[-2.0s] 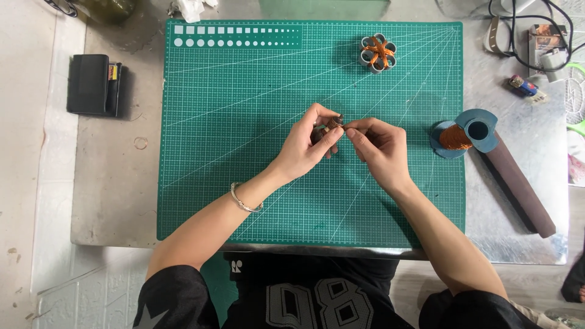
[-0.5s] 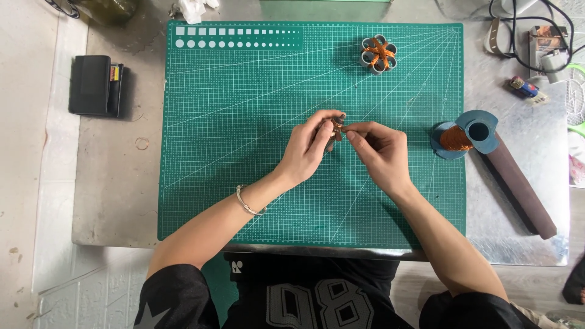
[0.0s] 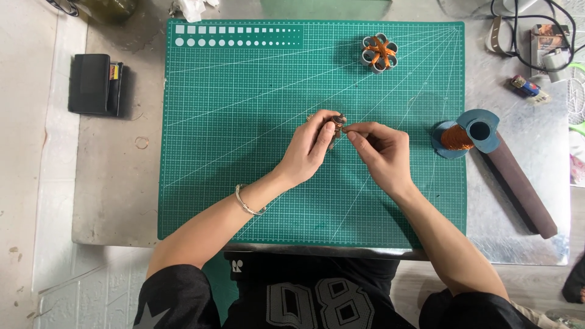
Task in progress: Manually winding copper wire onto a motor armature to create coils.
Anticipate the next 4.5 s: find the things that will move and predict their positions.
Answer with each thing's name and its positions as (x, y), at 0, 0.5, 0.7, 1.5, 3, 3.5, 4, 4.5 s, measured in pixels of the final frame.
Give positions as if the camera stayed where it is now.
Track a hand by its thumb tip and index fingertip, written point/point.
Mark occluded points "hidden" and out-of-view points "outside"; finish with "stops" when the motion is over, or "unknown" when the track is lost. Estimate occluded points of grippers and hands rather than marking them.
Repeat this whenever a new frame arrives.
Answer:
left hand: (331, 122)/(343, 121) (333, 125)/(344, 122) (334, 126)/(343, 123) (330, 121)/(347, 124) (335, 127)/(352, 124) (335, 128)/(349, 122) (339, 131)/(346, 118) (332, 130)/(343, 124)

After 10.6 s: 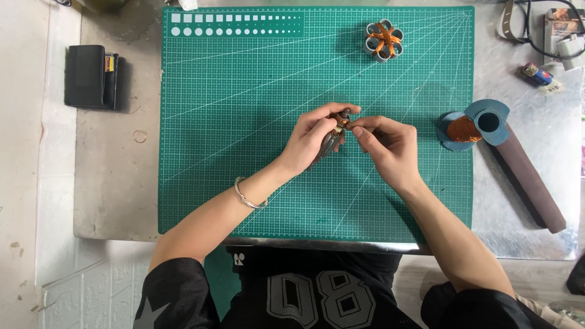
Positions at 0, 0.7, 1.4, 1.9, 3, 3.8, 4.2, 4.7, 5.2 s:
small motor armature with copper windings: (335, 133) (335, 126) (339, 128) (336, 125) (336, 137) (340, 129) (332, 118) (324, 114) (323, 115)
left hand: (337, 118)/(358, 108) (340, 124)/(355, 115) (342, 124)/(357, 117) (342, 127)/(354, 121) (339, 122)/(359, 112) (340, 127)/(353, 119) (340, 122)/(349, 111) (335, 113)/(343, 100) (330, 109)/(339, 95)
right hand: (354, 127)/(347, 126) (351, 129)/(343, 128) (354, 126)/(347, 126) (352, 127)/(346, 125) (354, 123)/(348, 122) (352, 125)/(346, 126) (355, 130)/(348, 111) (361, 129)/(361, 108) (376, 116)/(370, 111)

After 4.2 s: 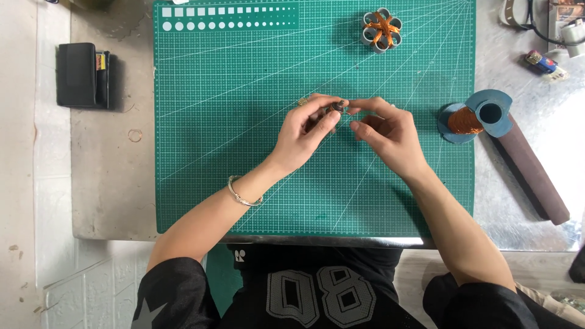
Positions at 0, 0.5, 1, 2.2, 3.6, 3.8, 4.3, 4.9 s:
small motor armature with copper windings: (328, 112) (321, 108) (319, 109) (328, 119) (324, 115) (323, 112) (324, 116) (311, 103)
left hand: (337, 116)/(346, 105) (331, 107)/(340, 93) (326, 103)/(335, 88) (342, 118)/(349, 104) (336, 114)/(342, 97) (337, 112)/(343, 98) (339, 119)/(343, 104) (326, 104)/(330, 91)
right hand: (353, 124)/(345, 104) (359, 123)/(359, 101) (374, 109)/(368, 104) (370, 123)/(373, 121) (342, 126)/(340, 99) (353, 121)/(356, 96) (223, 179)/(228, 183) (323, 107)/(322, 78)

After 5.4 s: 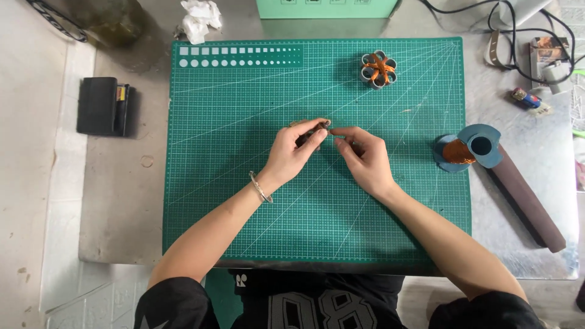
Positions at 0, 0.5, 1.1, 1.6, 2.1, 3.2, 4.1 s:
small motor armature with copper windings: (314, 133) (316, 132) (318, 143) (322, 141) (315, 147) (315, 149) (317, 139)
left hand: (324, 133)/(327, 122) (323, 137)/(328, 127) (320, 134)/(331, 128) (324, 139)/(333, 127) (317, 134)/(333, 135) (319, 141)/(332, 143) (326, 148)/(333, 131)
right hand: (339, 142)/(331, 134) (340, 142)/(331, 135) (341, 141)/(333, 139) (344, 145)/(337, 138) (342, 148)/(334, 144) stops

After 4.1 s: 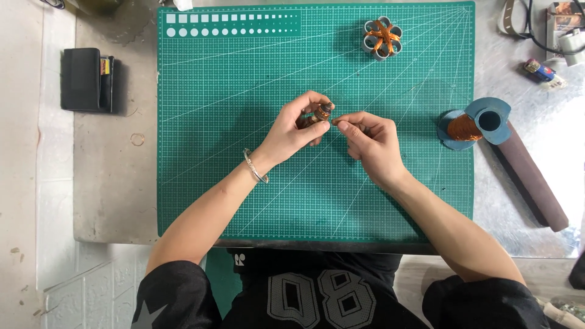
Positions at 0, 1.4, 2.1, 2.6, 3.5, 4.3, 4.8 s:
left hand: (327, 125)/(334, 107) (319, 110)/(332, 104) (327, 116)/(334, 107) (326, 114)/(334, 112) (330, 115)/(333, 111) (327, 113)/(330, 107) (320, 107)/(328, 104)

